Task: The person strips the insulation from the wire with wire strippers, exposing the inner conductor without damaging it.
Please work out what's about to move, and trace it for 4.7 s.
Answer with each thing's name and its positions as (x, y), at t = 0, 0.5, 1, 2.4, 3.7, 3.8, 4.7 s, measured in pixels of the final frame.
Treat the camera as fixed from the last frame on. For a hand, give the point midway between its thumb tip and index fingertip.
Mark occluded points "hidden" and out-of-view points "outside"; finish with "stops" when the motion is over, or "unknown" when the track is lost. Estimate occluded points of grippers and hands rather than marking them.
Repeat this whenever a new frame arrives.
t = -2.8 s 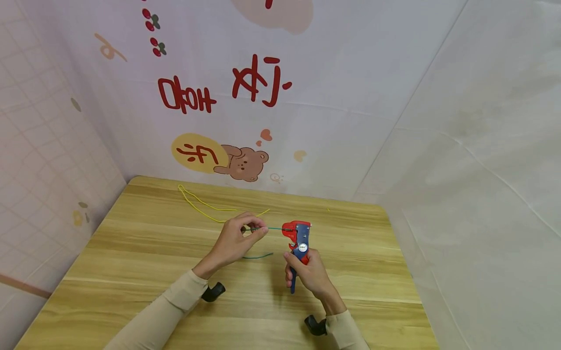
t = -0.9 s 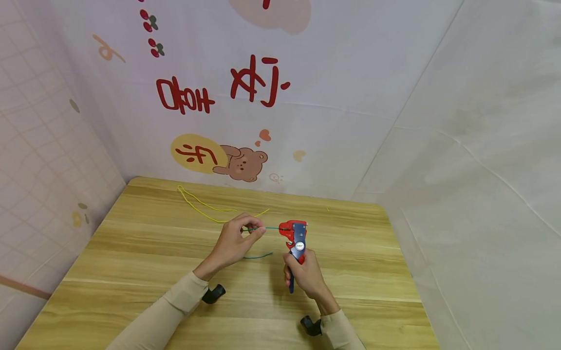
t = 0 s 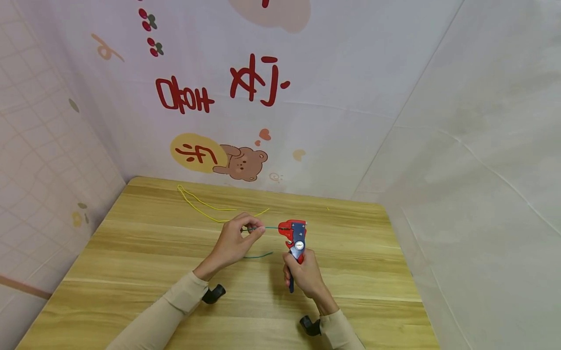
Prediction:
red and blue wire stripper: (298, 247) (299, 246) (299, 245) (301, 246) (329, 245) stops
short green wire: (259, 227) (260, 228) (261, 227) (260, 228) (238, 222) stops
left hand: (263, 231) (264, 232) (264, 230) (263, 231) (244, 224) stops
right hand: (284, 263) (286, 264) (286, 264) (287, 263) (316, 260) stops

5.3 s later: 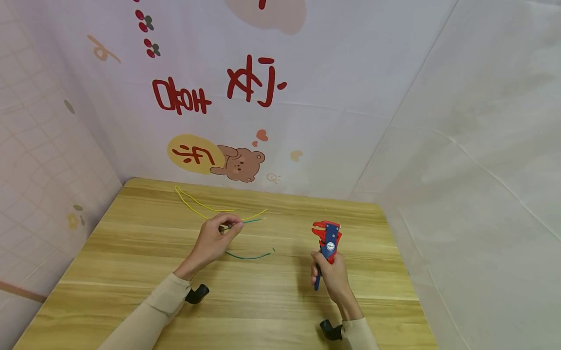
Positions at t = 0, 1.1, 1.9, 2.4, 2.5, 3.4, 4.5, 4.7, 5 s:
red and blue wire stripper: (329, 248) (328, 249) (325, 252) (322, 252) (322, 252) (321, 255) stops
left hand: (242, 227) (251, 231) stops
right hand: (314, 260) (312, 260) (309, 263) (307, 263) stops

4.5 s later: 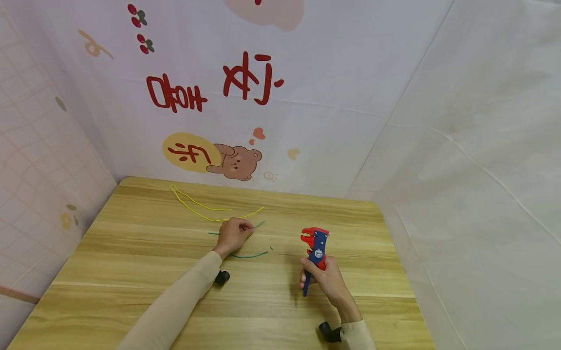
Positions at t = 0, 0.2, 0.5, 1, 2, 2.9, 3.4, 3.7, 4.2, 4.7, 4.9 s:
left hand: (252, 231) (251, 230) (251, 231) (252, 231) (254, 232) (250, 250) (246, 260) stops

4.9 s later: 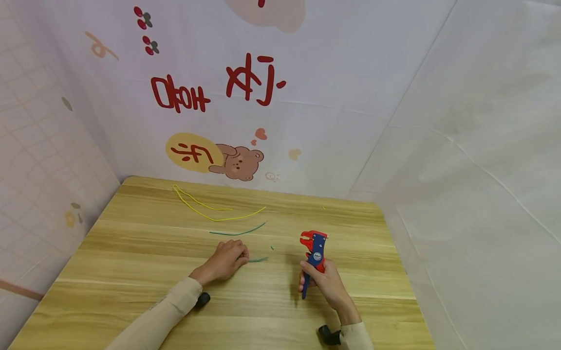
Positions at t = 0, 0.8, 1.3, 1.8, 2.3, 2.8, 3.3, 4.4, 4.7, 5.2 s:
red and blue wire stripper: (316, 258) (314, 258) (310, 258) (308, 257) (303, 255) (296, 251) (293, 252) (288, 254) stops
short green wire: (242, 259) (240, 247) (240, 240) (241, 234) (242, 232) (242, 232) (248, 232) stops
left hand: (246, 264) (243, 250) (244, 243) (245, 236) (246, 234) (246, 234) (249, 235) (254, 235) stops
right hand: (301, 266) (300, 265) (297, 267) (294, 268) (289, 266) (280, 263) (277, 265) (273, 269) stops

